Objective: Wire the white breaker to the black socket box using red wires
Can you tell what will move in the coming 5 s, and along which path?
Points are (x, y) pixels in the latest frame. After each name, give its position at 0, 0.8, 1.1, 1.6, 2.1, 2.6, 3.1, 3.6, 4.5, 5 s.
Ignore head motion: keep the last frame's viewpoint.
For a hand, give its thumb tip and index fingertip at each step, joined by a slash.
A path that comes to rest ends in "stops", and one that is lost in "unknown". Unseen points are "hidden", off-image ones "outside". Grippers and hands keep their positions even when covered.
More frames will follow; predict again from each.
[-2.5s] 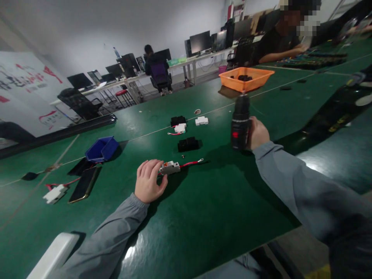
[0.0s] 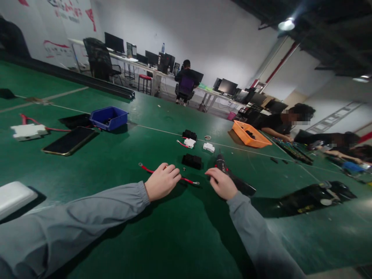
white breaker with red wires: (169, 174) (169, 174) (170, 174) (170, 173) (165, 168) stops
black socket box: (192, 161) (192, 161) (192, 161) (193, 170) (206, 174) (203, 176) (203, 175) (201, 179) stops
left hand: (178, 180)/(179, 179) (177, 179)/(179, 178) (178, 179)/(180, 178) (178, 180)/(180, 177) (175, 173)/(175, 171) stops
right hand: (213, 178)/(206, 175) (206, 175)/(203, 170) (203, 176)/(200, 167) (199, 184)/(199, 176) (218, 172)/(216, 176) (216, 171)/(211, 179) (214, 171)/(210, 180) (212, 174)/(209, 184) (213, 174)/(214, 185) (214, 175)/(213, 186)

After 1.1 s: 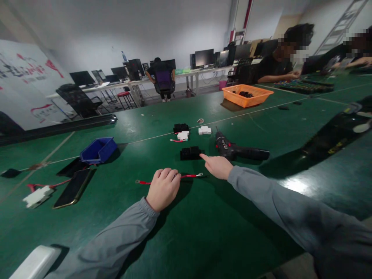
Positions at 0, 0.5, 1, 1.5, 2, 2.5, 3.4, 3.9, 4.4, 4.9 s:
white breaker with red wires: (169, 178) (169, 177) (163, 174) stops
black socket box: (190, 153) (194, 162) (207, 161) (205, 164) (205, 162) (204, 168) (204, 166) (206, 167) (201, 171) (201, 169)
left hand: (179, 180)/(181, 177) (179, 180)/(181, 176) (174, 174)/(175, 172) stops
right hand: (206, 164)/(200, 156) (204, 173)/(202, 165) (216, 154)/(218, 158) (216, 154)/(215, 163) (214, 154)/(215, 165) (213, 158)/(214, 169) (214, 157)/(220, 168) (216, 157)/(220, 168) (210, 163)/(219, 176) (212, 160)/(214, 165)

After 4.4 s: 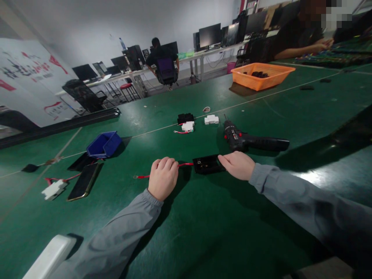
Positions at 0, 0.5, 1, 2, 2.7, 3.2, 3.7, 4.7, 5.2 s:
right hand: (218, 156)/(228, 170) (220, 152)/(222, 157) (224, 160)/(221, 156) (232, 144)/(235, 142) (245, 134)/(245, 134) (256, 132)/(257, 132) (253, 134)/(250, 137) (245, 130)/(246, 130) (232, 138)/(234, 137)

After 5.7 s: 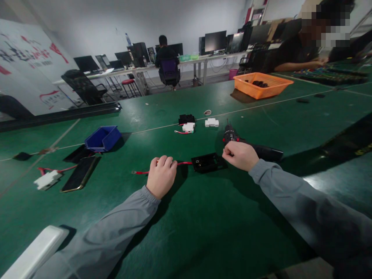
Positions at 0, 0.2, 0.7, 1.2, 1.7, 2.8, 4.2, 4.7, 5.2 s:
right hand: (226, 151)/(229, 155) (226, 151)/(228, 152) (227, 151)/(225, 150) (227, 152)/(225, 151) (229, 157)/(226, 156) (226, 158)/(226, 158) (192, 159)/(195, 159) (191, 160)/(195, 159) (209, 169)/(204, 155)

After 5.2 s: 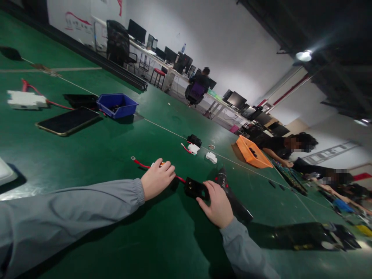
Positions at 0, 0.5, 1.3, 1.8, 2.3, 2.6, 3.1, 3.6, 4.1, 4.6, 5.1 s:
right hand: (199, 198)/(202, 183) (208, 198)/(210, 183) (209, 197)/(210, 185) (206, 199)/(209, 188) (208, 195)/(208, 183) stops

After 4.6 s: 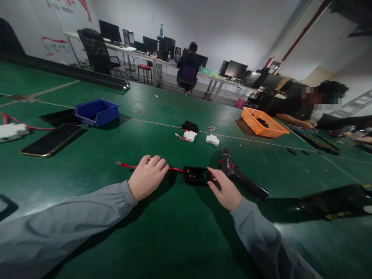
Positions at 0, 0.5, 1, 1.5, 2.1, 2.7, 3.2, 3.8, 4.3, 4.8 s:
black and red cordless drill: (238, 174) (238, 174) (238, 174) (238, 174) (229, 167) (272, 190) (250, 196) (246, 199) (245, 195) (245, 198)
right hand: (210, 182)/(207, 168) (211, 182)/(208, 168) (210, 183)/(207, 167) (224, 176)/(222, 165) (225, 177)/(228, 173) (263, 175)/(240, 180) (236, 175)/(219, 189) (229, 178)/(215, 191) (230, 174)/(215, 188) (231, 177)/(214, 194)

